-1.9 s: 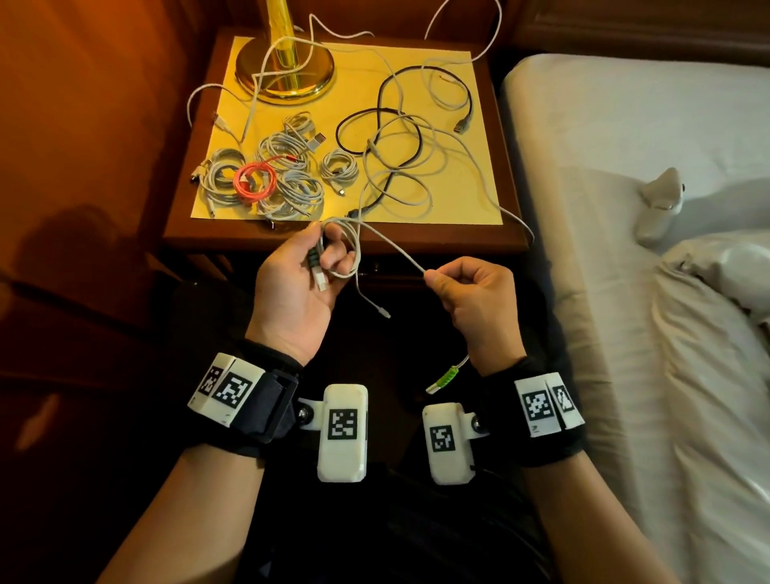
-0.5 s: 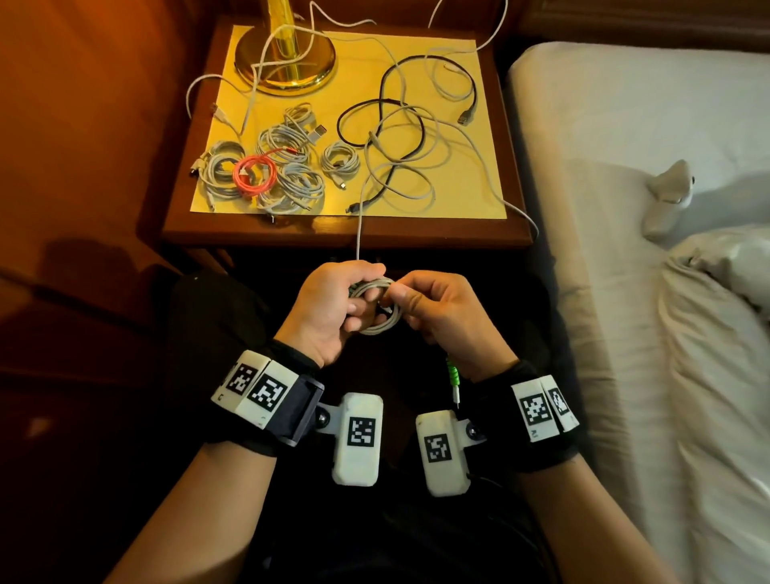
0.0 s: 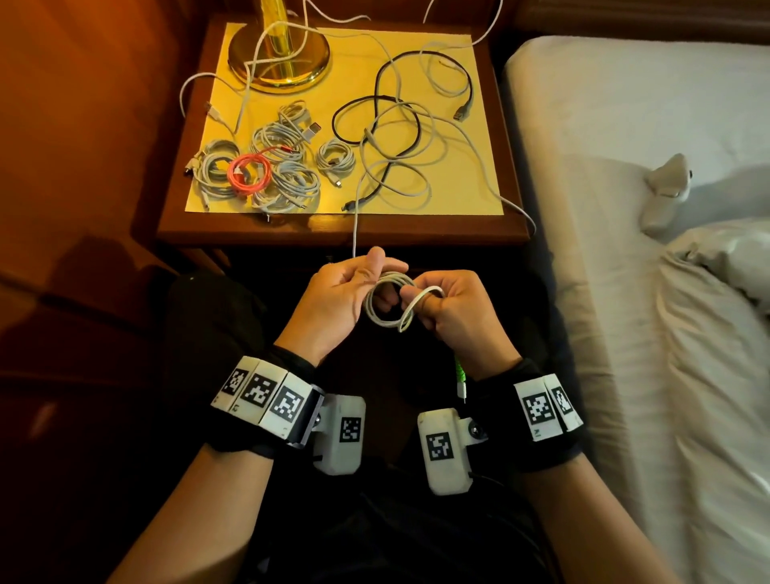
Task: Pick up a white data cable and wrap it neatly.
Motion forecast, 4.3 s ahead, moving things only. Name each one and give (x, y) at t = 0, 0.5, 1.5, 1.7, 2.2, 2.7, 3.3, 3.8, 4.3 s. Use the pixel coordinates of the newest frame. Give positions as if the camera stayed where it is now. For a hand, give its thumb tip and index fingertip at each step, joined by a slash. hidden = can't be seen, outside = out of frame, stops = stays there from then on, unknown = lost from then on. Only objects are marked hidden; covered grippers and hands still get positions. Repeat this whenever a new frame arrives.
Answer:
white cable with green protectors: (392, 300) (394, 297) (396, 300) (394, 296) (400, 297) (396, 289) (386, 287) (387, 273) (402, 272)
left hand: (384, 244)/(407, 270) (391, 290)/(399, 282) (389, 288)/(391, 300) (384, 280)/(395, 283) (389, 286)/(400, 270) (383, 276)/(392, 268) (368, 280)/(370, 260) (372, 267)/(382, 262) (387, 270)/(401, 269)
right hand: (401, 287)/(406, 309) (409, 284)/(410, 305) (417, 276)/(408, 283) (408, 273)/(400, 285) (408, 295)/(406, 291) (396, 307)/(404, 278) (414, 291)/(416, 298) (410, 284)/(413, 292) (413, 283)/(409, 286)

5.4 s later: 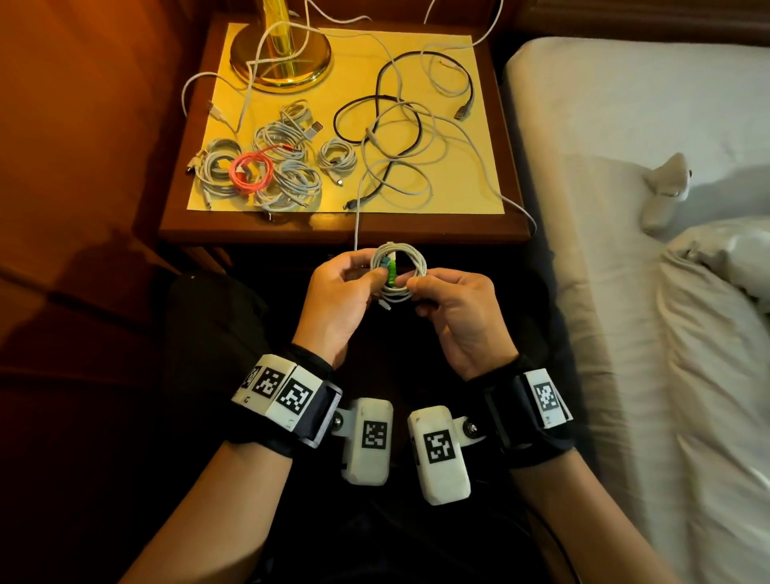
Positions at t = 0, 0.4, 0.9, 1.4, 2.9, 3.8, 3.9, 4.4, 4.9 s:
white cable with green protectors: (398, 271) (399, 269) (404, 275) (398, 280) (402, 290) (391, 276) (391, 274) (383, 272) (386, 261)
left hand: (385, 268)/(389, 253) (387, 270)/(399, 259) (395, 271)/(391, 237) (388, 272)/(392, 259) (403, 282)/(410, 289) (375, 257)/(395, 262) (374, 259)/(388, 271) (379, 252)/(386, 268) (372, 246)/(383, 257)
right hand: (407, 284)/(400, 283) (411, 281)/(410, 273) (419, 283)/(411, 278) (418, 286)/(407, 280) (411, 273)/(403, 273) (402, 282)/(394, 280) (403, 276)/(398, 278) (386, 291)/(375, 278) (378, 273)/(402, 238)

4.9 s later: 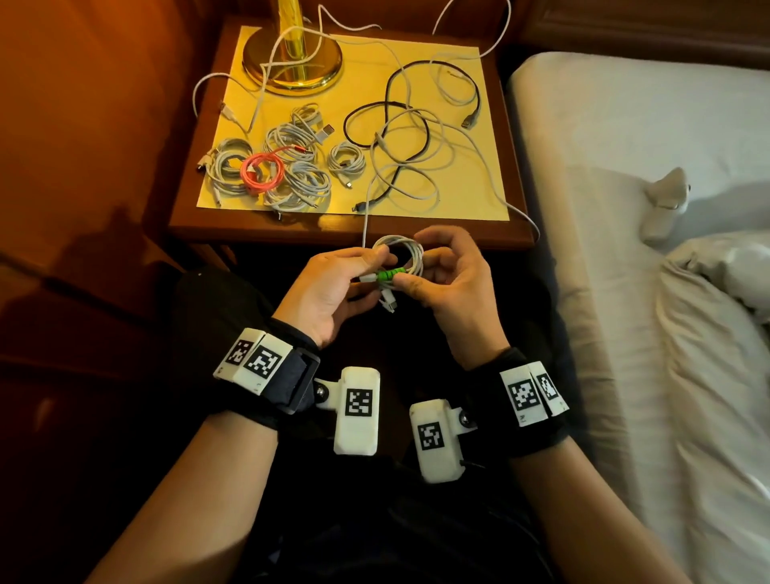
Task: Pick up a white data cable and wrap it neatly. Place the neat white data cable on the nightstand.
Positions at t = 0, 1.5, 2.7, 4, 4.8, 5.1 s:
white cable with green protectors: (397, 263) (336, 167) (342, 165) stops
plain white data cable: (402, 169) (402, 169) (414, 128) outside (487, 142) (472, 145)
left hand: (384, 248)/(395, 258) (280, 165)/(242, 164) (280, 168)/(243, 167) (412, 67)/(427, 119) (426, 146)/(389, 184) (371, 116)/(361, 151)
right hand: (390, 274)/(414, 240) (335, 154)/(345, 152) (450, 73)/(438, 81) outside (559, 166)/(542, 183) (526, 229)/(526, 235)

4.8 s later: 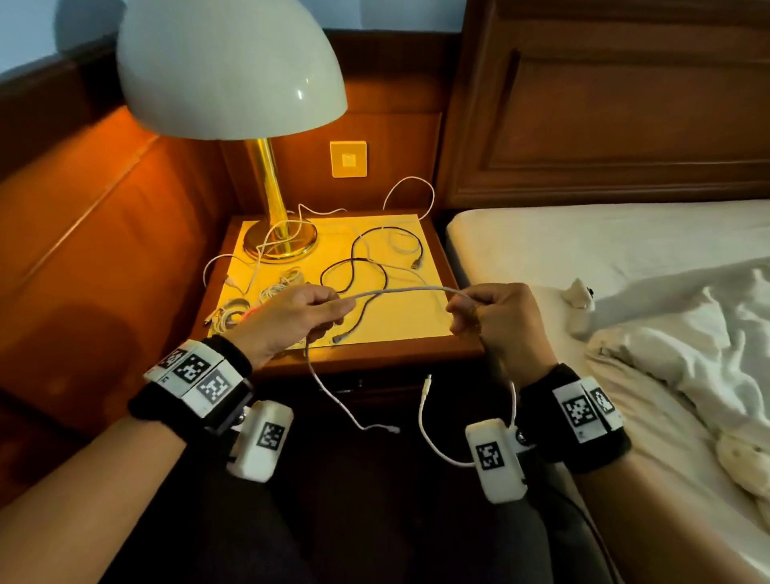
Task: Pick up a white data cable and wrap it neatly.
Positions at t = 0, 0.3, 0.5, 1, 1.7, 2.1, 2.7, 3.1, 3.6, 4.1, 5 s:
plain white data cable: (409, 288) (400, 291) (405, 309) (399, 317) (415, 328) (387, 342) (352, 395) (349, 371) (356, 384) (350, 384) (320, 382)
left hand: (361, 300)/(343, 325) (322, 289)/(321, 308) (372, 299)/(370, 325) (321, 319)/(322, 334) (301, 345)/(295, 365) (243, 311)/(245, 327) (305, 331)/(318, 334) (326, 374)/(344, 381) (325, 375)/(343, 393) (327, 364)/(330, 389) (284, 367)/(302, 374)
right hand: (458, 298)/(449, 310) (453, 341)/(452, 346) (404, 343)/(412, 349) (437, 329)/(442, 346) (432, 332)/(441, 337) (415, 352)/(424, 356) (363, 396)/(369, 404) (373, 361)/(368, 380) (391, 360)/(385, 380) (383, 371)/(384, 389) (364, 421)/(373, 427)

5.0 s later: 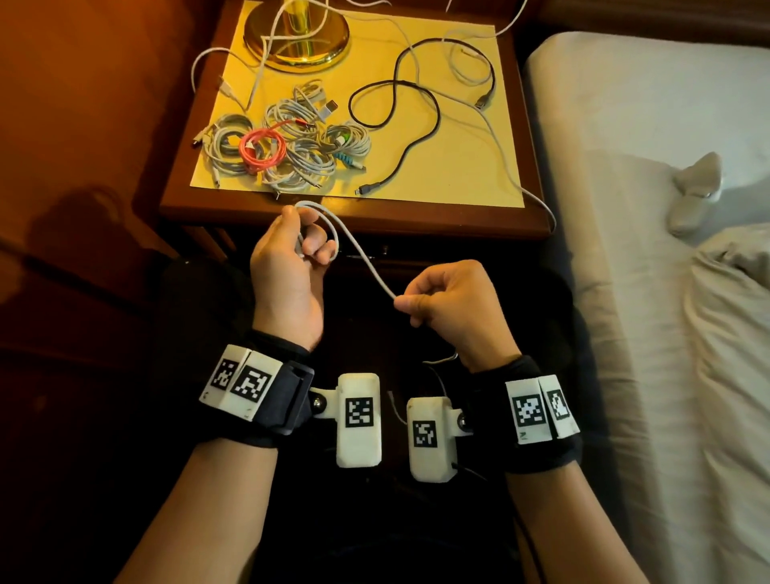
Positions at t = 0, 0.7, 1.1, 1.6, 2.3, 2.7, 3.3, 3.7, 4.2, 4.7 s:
plain white data cable: (343, 238) (391, 278) (394, 302) (335, 233) (372, 263) (394, 282) (344, 244) (329, 240) (329, 241) (378, 275)
left hand: (294, 210)/(319, 222) (386, 252)/(402, 281) (389, 260)/(398, 287) (295, 203)/(306, 225) (365, 232)/(386, 253) (390, 246)/(408, 278) (312, 218)/(314, 241) (297, 218)/(312, 238) (309, 226)/(337, 237) (368, 254)/(383, 279)
right hand: (393, 296)/(404, 305) (398, 267)/(407, 279) (399, 259)/(421, 276) (424, 276)/(437, 280) (370, 303)/(383, 311) (407, 276)/(430, 270) (446, 274)/(447, 282) (463, 258)/(459, 263) (403, 305)/(406, 317) (415, 260)/(414, 285)

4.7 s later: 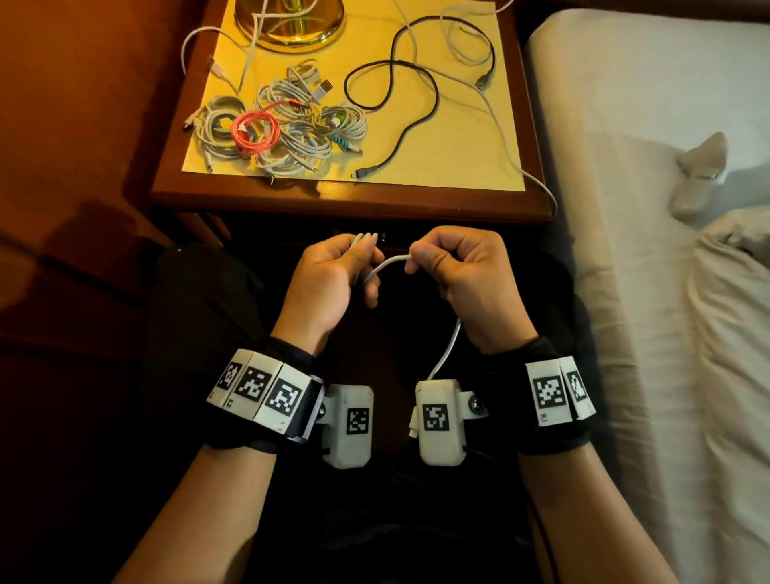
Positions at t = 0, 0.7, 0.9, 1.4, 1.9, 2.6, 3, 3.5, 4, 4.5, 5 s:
plain white data cable: (375, 260) (386, 265) (372, 253) (374, 250) (388, 260) (400, 267) (374, 244) (386, 256) (391, 254) (389, 259) (389, 264)
left hand: (365, 239)/(380, 264) (373, 227)/(359, 254) (349, 219)/(338, 249) (348, 215)/(351, 254) (359, 227)/(388, 250) (376, 255)/(393, 257) (352, 236)/(363, 238) (363, 243)/(378, 248) (366, 247)/(381, 252) (363, 247)/(380, 254) (360, 242)/(377, 271)
right hand: (413, 244)/(412, 269) (402, 231)/(396, 252) (388, 249)/(388, 276) (404, 246)/(384, 259) (408, 251)/(398, 281) (423, 248)/(412, 272) (416, 263)/(409, 266) (423, 248)/(418, 254) (409, 259)/(422, 259) (402, 269)/(404, 263) (394, 270)/(402, 269)

